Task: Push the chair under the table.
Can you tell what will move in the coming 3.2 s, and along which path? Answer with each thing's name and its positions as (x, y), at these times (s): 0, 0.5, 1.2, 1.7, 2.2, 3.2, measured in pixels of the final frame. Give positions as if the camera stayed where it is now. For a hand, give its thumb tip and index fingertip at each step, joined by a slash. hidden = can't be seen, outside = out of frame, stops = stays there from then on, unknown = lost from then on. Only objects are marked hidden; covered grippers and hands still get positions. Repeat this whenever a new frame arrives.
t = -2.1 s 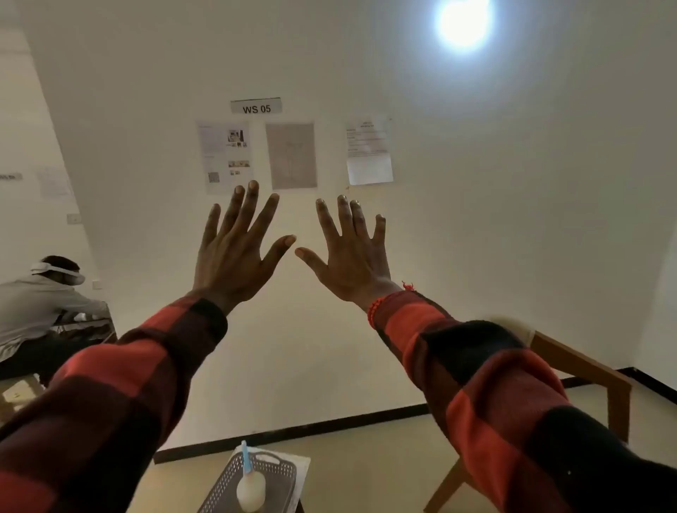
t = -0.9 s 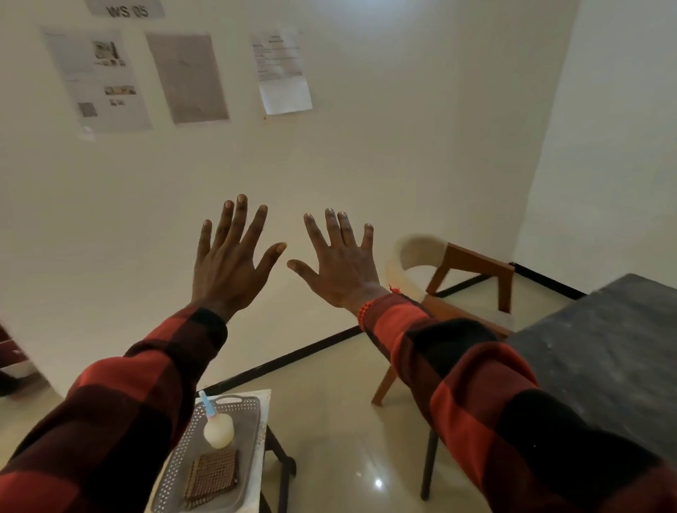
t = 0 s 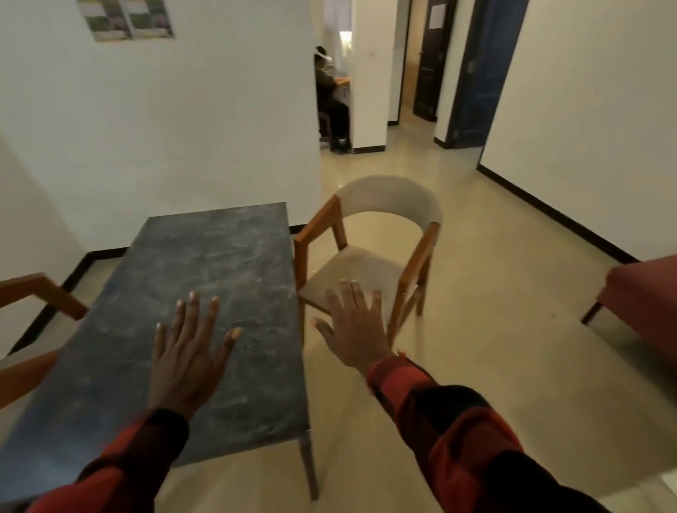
left hand: (234, 334)/(215, 301) (414, 257)/(396, 236) (440, 210)/(422, 204) (419, 222)/(402, 221) (412, 225)/(397, 238) (416, 198)/(411, 205)
right hand: (317, 322)/(329, 296) (463, 273)/(475, 255) (476, 210)/(480, 206) (448, 183)/(441, 177) (411, 175)/(401, 166) (377, 189)/(360, 181)

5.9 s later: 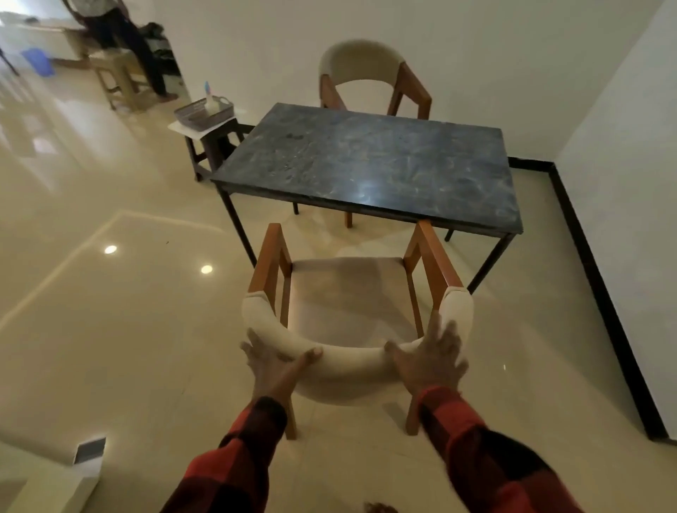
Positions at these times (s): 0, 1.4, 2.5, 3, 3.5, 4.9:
wooden armchair with beige upholstery: (349, 307) (349, 294) (348, 288) stops
left hand: (326, 351)/(257, 328) (274, 348)/(285, 314) (282, 338)/(303, 304) (338, 298)/(324, 256) (451, 271)/(425, 238) (571, 121)/(543, 110)
right hand: (380, 345)/(427, 315) (355, 369)/(366, 333) (366, 362)/(367, 315) (366, 310)/(393, 276) (523, 298)/(546, 264) (607, 113)/(606, 96)

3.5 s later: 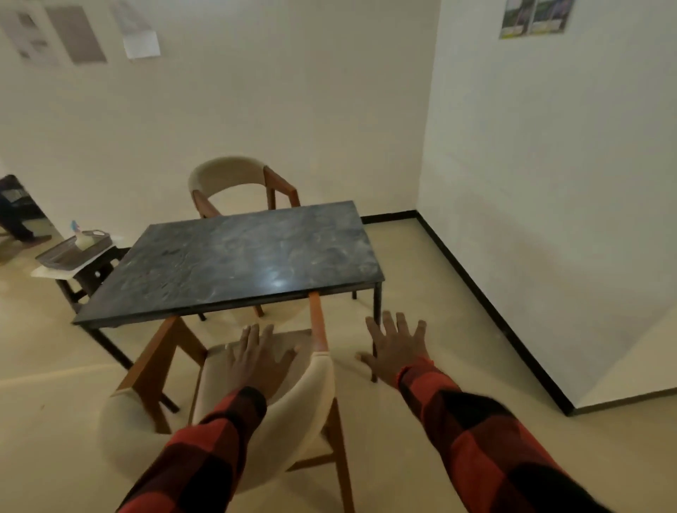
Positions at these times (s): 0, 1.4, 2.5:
left hand: (295, 345)/(270, 321) (382, 190)/(362, 187) (327, 159)/(313, 159)
right hand: (358, 347)/(370, 311) (404, 179)/(401, 168) (333, 148)/(324, 141)

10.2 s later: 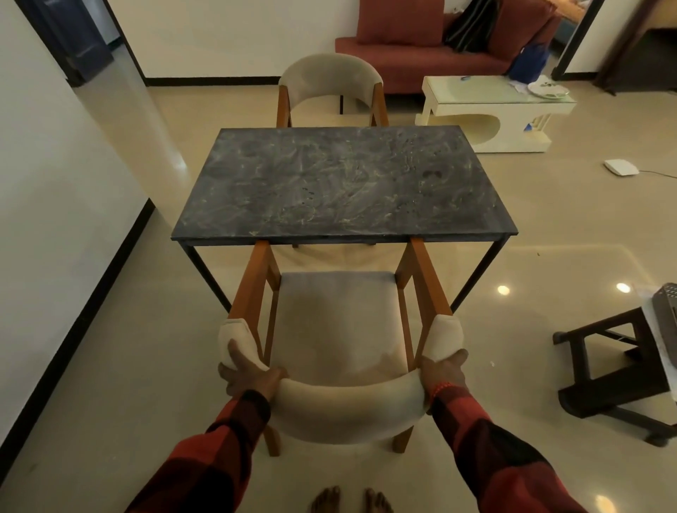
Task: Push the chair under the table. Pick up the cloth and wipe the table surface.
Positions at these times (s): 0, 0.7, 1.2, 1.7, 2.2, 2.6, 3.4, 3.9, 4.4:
wooden armchair with beige upholstery: (338, 330) (339, 332) (339, 332) (397, 306) stops
left hand: (283, 375)/(231, 341) (310, 424)/(301, 364) (311, 417)/(300, 361) (314, 325)/(286, 288) (145, 186)/(101, 145) outside outside (40, 36)/(33, 20) (122, 14)/(121, 0)
right hand: (416, 356)/(456, 349) (376, 427)/(368, 355) (375, 418)/(365, 358) (370, 311)/(386, 273) (219, 179)/(241, 133) (7, 137)/(56, 100) (23, 72)/(49, 47) (88, 45)/(108, 29) (150, 23)/(168, 14)

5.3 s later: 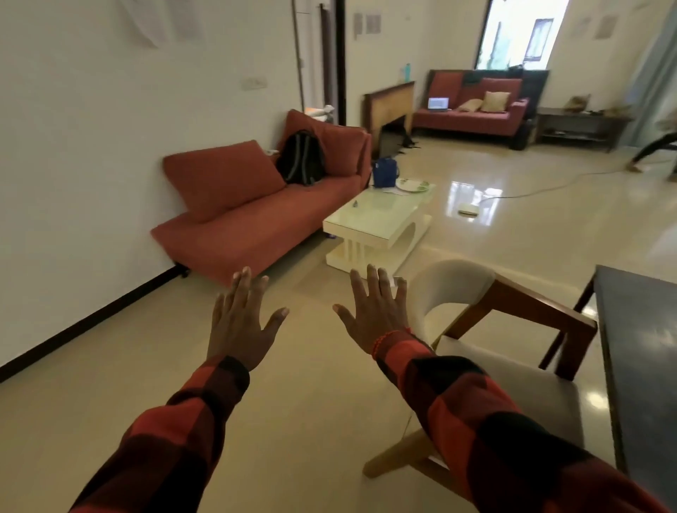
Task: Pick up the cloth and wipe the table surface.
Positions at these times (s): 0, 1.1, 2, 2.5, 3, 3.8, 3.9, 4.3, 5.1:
left hand: (281, 308)/(261, 277) (416, 170)/(417, 160) (535, 145)/(548, 142) (613, 141)/(629, 139) outside outside outside outside outside
right hand: (338, 302)/(357, 271) (433, 185)/(453, 177) (543, 187)/(570, 178) (614, 192)/(646, 188) outside outside outside outside outside

